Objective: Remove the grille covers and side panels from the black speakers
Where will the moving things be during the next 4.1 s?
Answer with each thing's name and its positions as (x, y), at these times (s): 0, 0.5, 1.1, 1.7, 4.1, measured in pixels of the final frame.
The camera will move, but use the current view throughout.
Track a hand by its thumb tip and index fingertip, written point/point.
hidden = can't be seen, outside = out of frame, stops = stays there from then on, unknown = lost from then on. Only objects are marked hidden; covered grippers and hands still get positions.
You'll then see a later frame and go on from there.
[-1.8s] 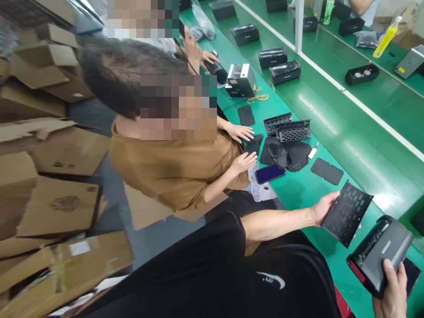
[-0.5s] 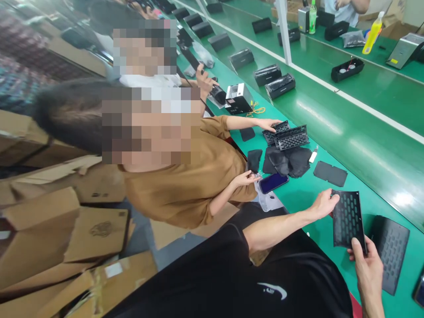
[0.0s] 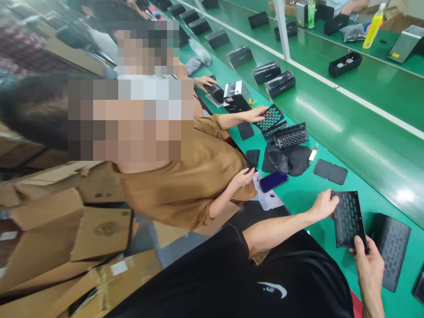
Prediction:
black perforated grille cover: (348, 221) (349, 222) (350, 211) (350, 208) (362, 213)
black cylindrical speaker: (389, 250) (389, 250) (389, 250) (409, 253) (410, 255)
left hand: (338, 200)/(336, 202) (337, 201)/(336, 203) (335, 192)/(355, 208) (338, 187)/(362, 202) (350, 197)/(366, 212)
right hand: (356, 235)/(356, 237) (357, 237)/(359, 238) (377, 243)/(389, 240) (402, 252)/outside (397, 259)/outside

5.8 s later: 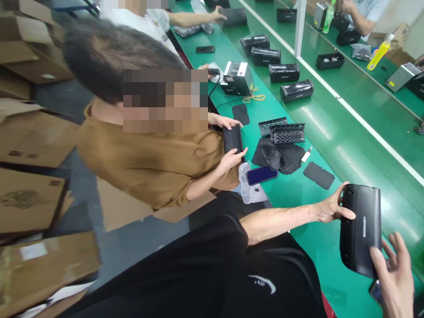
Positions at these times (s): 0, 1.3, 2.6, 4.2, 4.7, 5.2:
black perforated grille cover: hidden hidden (325, 248) (337, 230) hidden hidden
black cylindrical speaker: (361, 230) (374, 247) (324, 251) (337, 234) hidden hidden
left hand: (355, 218)/(353, 184) (337, 221)/(344, 213) (323, 218)/(317, 213) (327, 201)/(326, 200) (303, 183)/(305, 180) (297, 183)/(301, 175)
right hand: (367, 248)/(392, 234) (342, 249)/(360, 241) (346, 264)/(343, 258) unknown

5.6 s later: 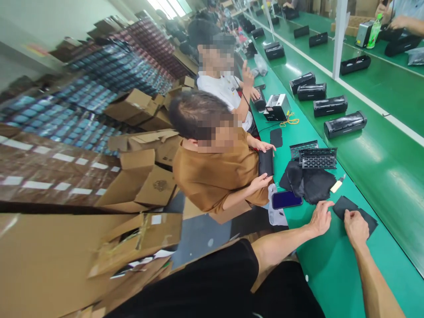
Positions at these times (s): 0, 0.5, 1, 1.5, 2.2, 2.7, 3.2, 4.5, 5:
black mesh fabric sheet: (355, 215) (360, 219) (358, 217) (363, 241) (373, 292) (368, 278) (367, 317) (377, 295) (377, 302)
black perforated grille cover: (319, 159) (319, 159) (319, 159) (316, 158) (377, 288) (370, 270) (370, 276) (379, 294) (380, 301)
left hand: (329, 215)/(334, 204) (340, 213)/(340, 206) (349, 211)/(346, 213) (318, 169)/(319, 169) (370, 271)/(371, 271) (361, 291)/(365, 296) (369, 290)/(370, 293) (364, 260)/(360, 245) (366, 265)/(360, 252)
right hand: (346, 210)/(346, 218) (351, 215)/(347, 219) (357, 218)/(355, 224) unknown

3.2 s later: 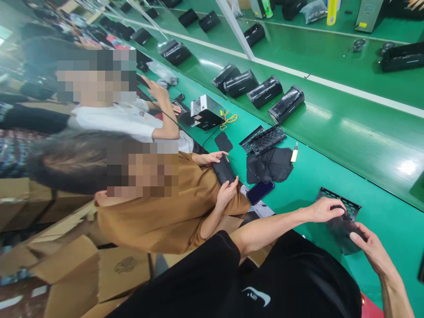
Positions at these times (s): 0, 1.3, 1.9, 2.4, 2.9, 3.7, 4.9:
black mesh fabric sheet: (345, 232) (348, 214) (348, 217) (348, 217) (345, 220) (347, 216) (344, 207)
black perforated grille cover: (339, 205) (348, 213) (347, 218) (346, 218) (343, 222) (345, 217) (338, 209)
left hand: (344, 215)/(347, 216) (333, 198)/(330, 189) (335, 200)/(330, 194) (333, 194)/(331, 195) (342, 203)/(335, 189) (328, 203)/(330, 194) (324, 192)/(325, 192)
right hand: (349, 233)/(346, 226) (369, 216)/(375, 217) (371, 220)/(379, 221) (370, 219)/(377, 221) (365, 219)/(372, 219) (372, 219)/(378, 218) (367, 213)/(367, 211)

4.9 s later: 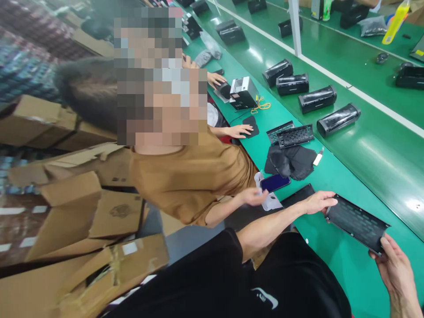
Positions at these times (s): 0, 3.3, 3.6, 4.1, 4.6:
black cylindrical speaker: hidden (395, 225) (388, 244) (380, 243) (387, 237)
left hand: (341, 203)/(338, 204) (380, 218)/(380, 202) (367, 216)/(382, 183) (363, 219)/(373, 199) (355, 214)/(366, 213)
right hand: (380, 237)/(376, 234) (379, 253)/outside (392, 277)/outside (392, 275)/(420, 261) (397, 277)/outside

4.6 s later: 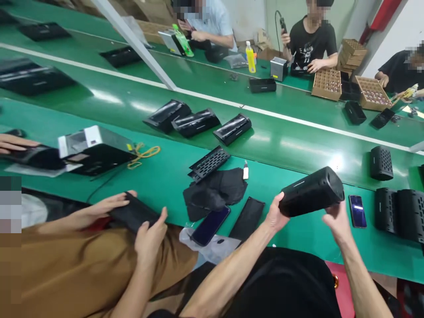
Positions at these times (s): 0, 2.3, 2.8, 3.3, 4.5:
black perforated grille cover: hidden hidden (319, 213) (318, 222) hidden
black cylindrical speaker: (311, 193) (315, 218) (318, 215) (317, 224) hidden
black fabric-lined grille cover: (247, 220) (247, 220) (247, 220) (247, 220) (274, 213)
right hand: (323, 211)/(333, 186) (328, 226)/(330, 211) (334, 214)/(333, 206) (333, 227)/(332, 217) unknown

